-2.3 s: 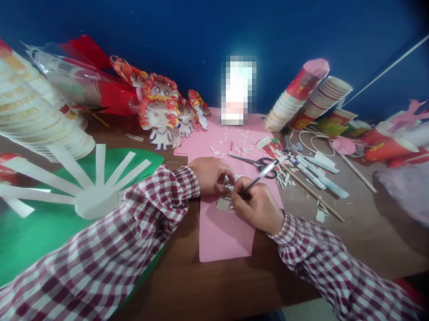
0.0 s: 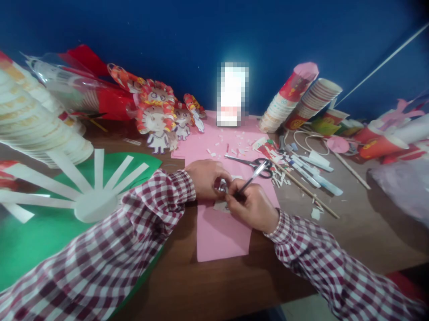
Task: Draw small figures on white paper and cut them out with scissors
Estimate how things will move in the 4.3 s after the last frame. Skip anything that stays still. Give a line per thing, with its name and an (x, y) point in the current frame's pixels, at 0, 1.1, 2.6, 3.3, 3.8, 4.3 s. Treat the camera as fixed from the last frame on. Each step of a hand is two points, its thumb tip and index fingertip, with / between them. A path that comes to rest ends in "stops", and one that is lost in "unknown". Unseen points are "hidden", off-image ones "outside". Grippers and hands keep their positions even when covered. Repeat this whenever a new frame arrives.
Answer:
silver and black pen: (248, 182) (286, 186) (265, 188) stops
right hand: (229, 197)/(231, 201) (262, 192)/(262, 194) (241, 196)/(242, 198) stops

